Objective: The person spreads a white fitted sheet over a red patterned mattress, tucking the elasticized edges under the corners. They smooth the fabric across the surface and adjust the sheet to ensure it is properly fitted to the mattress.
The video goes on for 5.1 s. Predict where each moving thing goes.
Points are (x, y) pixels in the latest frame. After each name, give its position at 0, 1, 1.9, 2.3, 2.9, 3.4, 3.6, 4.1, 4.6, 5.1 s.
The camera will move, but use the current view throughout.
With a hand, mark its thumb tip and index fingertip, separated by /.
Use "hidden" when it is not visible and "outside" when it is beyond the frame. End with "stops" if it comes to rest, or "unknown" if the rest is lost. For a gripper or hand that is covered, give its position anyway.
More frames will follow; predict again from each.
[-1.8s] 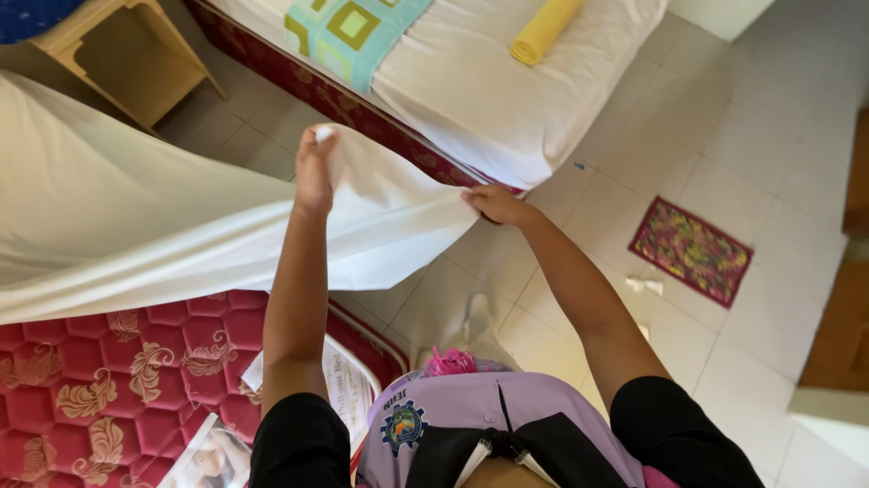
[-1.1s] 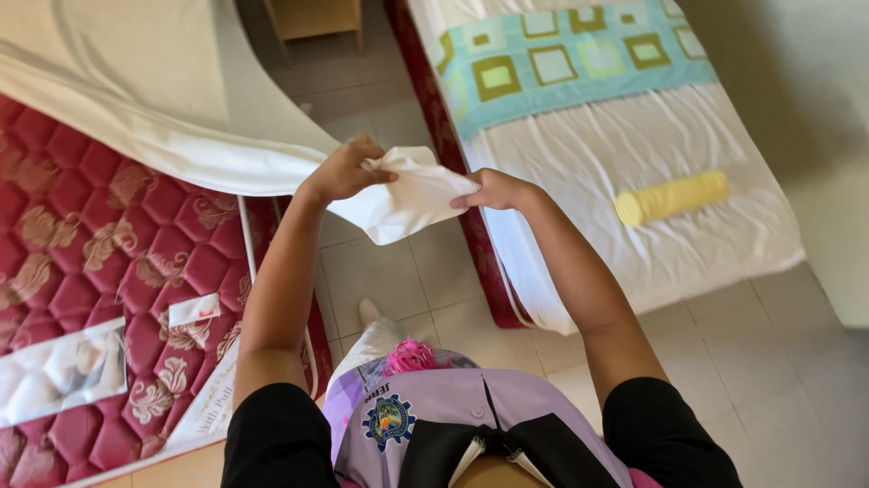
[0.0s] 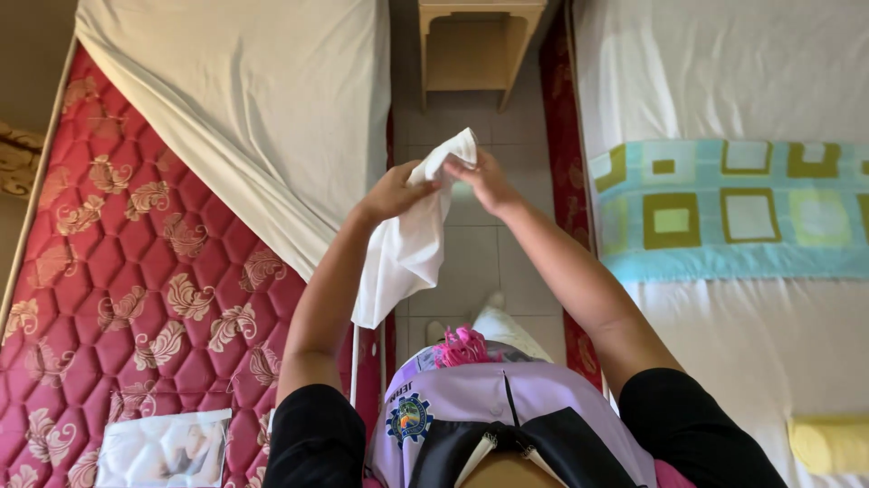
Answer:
white fitted sheet: (278, 122) (257, 3) (215, 9) (222, 23) (242, 29) (212, 3) outside (245, 19) (265, 8) (315, 22)
left hand: (437, 185)/(434, 168) (312, 7)/(311, 6) (289, 13)/(245, 4) (302, 32)/(264, 24) (308, 30)/(273, 21) (244, 6)/(239, 3) outside (258, 15)/(253, 34) outside (351, 96)/(329, 105)
right hand: (449, 160)/(441, 157) (435, 41)/(431, 43) outside outside outside outside outside outside (271, 0)/(264, 15) outside

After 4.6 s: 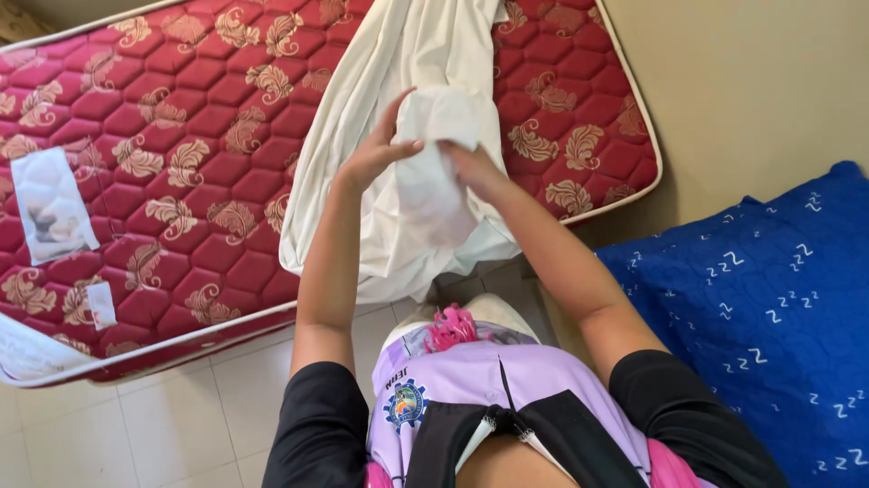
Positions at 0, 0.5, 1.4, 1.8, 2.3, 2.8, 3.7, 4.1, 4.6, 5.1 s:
white fitted sheet: (407, 156) (439, 202) (433, 179) (415, 159) (410, 145) (415, 135) (356, 256) (236, 344) outside outside
left hand: (423, 144)/(416, 93) (414, 248)/(400, 226) (394, 211)/(378, 191) (338, 192)/(315, 195) (360, 181)/(312, 184) (364, 170)/(366, 163) (237, 322)/(241, 293) (37, 432)/(32, 407) outside outside
right hand: (437, 149)/(432, 141) (624, 119)/(600, 106) (541, 158)/(548, 144) (499, 144)/(518, 126) (456, 150)/(479, 127) (429, 170)/(426, 172) (399, 244)/(386, 230) (227, 291)/(216, 284) outside (30, 208)/(32, 191)

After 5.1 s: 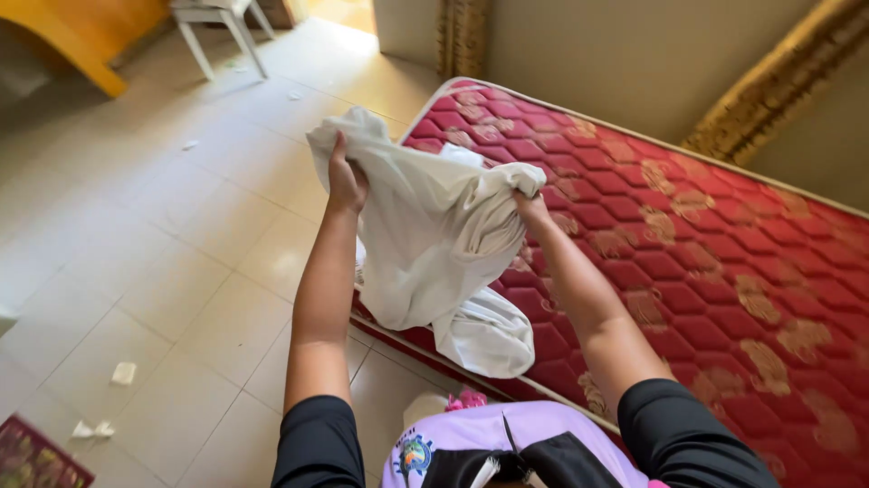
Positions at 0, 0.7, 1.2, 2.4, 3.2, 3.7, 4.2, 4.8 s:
white fitted sheet: (434, 237) (462, 213) (516, 271) (682, 336) outside outside outside outside
left hand: (340, 133)/(354, 121) (565, 228)/(612, 180) (618, 244)/(625, 237) (799, 199)/(831, 186) outside outside outside outside
right hand: (510, 190)/(511, 180) (579, 245)/(608, 227) (611, 437)/(638, 449) outside outside outside outside outside

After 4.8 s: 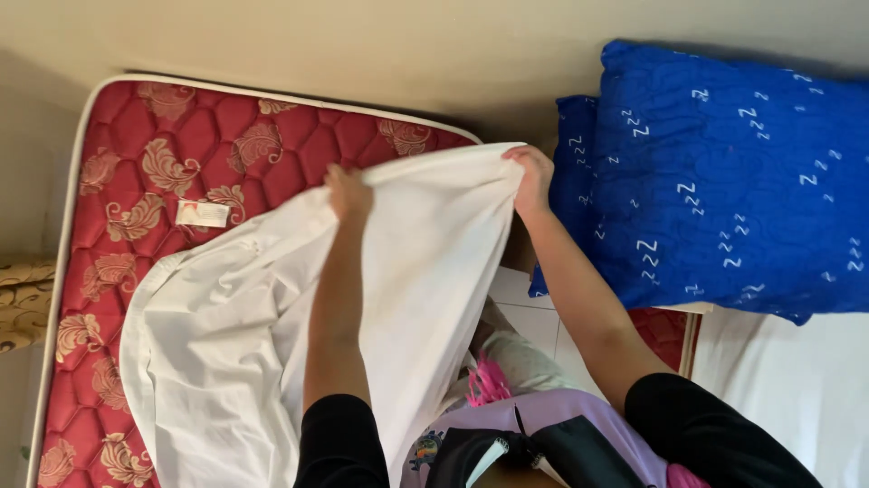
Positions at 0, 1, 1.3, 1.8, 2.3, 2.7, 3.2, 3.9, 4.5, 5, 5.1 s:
white fitted sheet: (319, 319) (358, 251) (366, 250) (331, 280) (330, 324) outside stops
left hand: (359, 177)/(349, 171) (378, 122)/(360, 103) (374, 112)/(363, 106) (355, 189)/(339, 168) (358, 313)/(322, 314) (375, 403)/(353, 406) outside outside outside outside outside
right hand: (522, 156)/(512, 152) (491, 149)/(484, 144) (496, 150)/(491, 151) (505, 147)/(509, 153) (429, 222)/(423, 187) (404, 282)/(398, 261) outside outside outside outside outside

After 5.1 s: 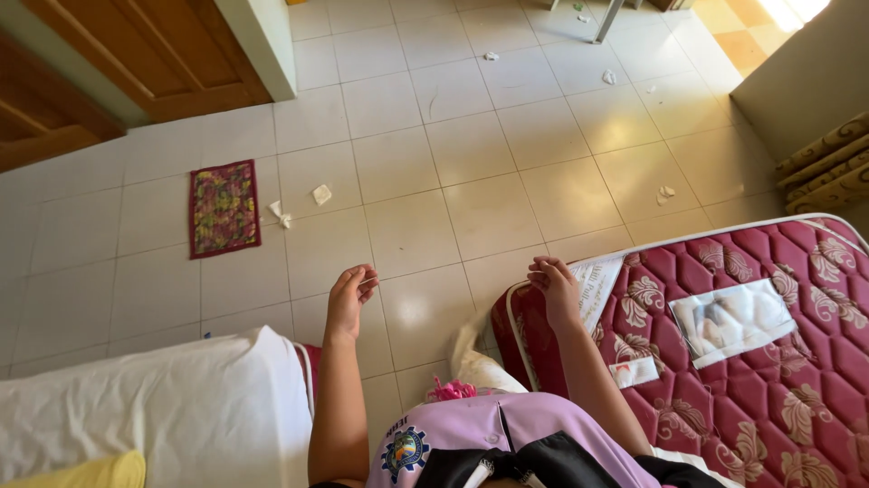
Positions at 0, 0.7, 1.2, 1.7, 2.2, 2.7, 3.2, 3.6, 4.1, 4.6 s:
left hand: (359, 270)/(369, 268) (472, 80)/(481, 84) (567, 6)/(567, 8) (666, 9)/(675, 5) (832, 7)/(839, 10) outside outside outside outside outside
right hand: (545, 264)/(538, 261) (596, 113)/(589, 112) (634, 49)/(628, 49) (586, 76)/(579, 82) (694, 76)/(686, 88) (787, 30)/(779, 39) (833, 42)/(833, 48) outside outside outside

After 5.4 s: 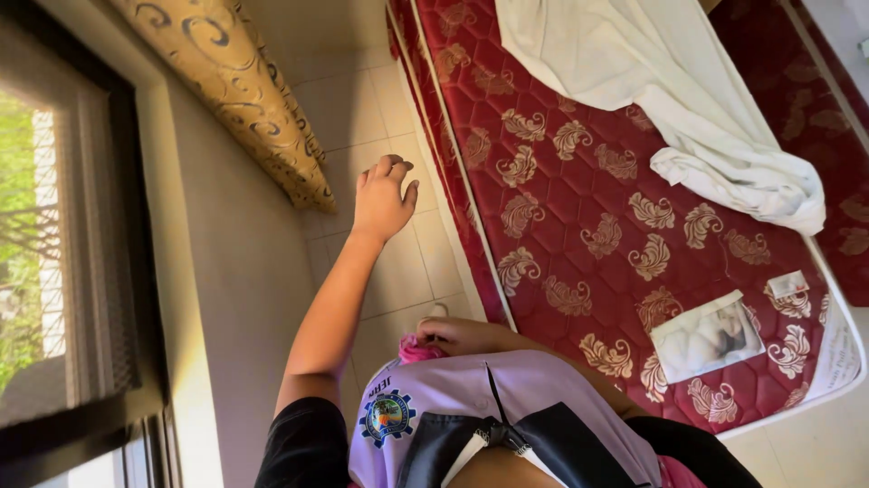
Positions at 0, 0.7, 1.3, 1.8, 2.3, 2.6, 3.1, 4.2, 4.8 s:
white fitted sheet: (665, 81) (665, 81) (665, 81) (665, 81) (665, 81) (665, 81) (594, 58) (559, 45) (530, 5)
left hand: (415, 185)/(411, 168) (394, 57)/(395, 43) outside outside outside outside outside outside outside
right hand: (429, 350)/(422, 347) (411, 223)/(409, 221) (367, 94)/(364, 94) (393, 21)/(392, 25) (416, 5)/(412, 10) (416, 7)/(418, 11) (533, 22)/(537, 29) (494, 80)/(499, 100) outside

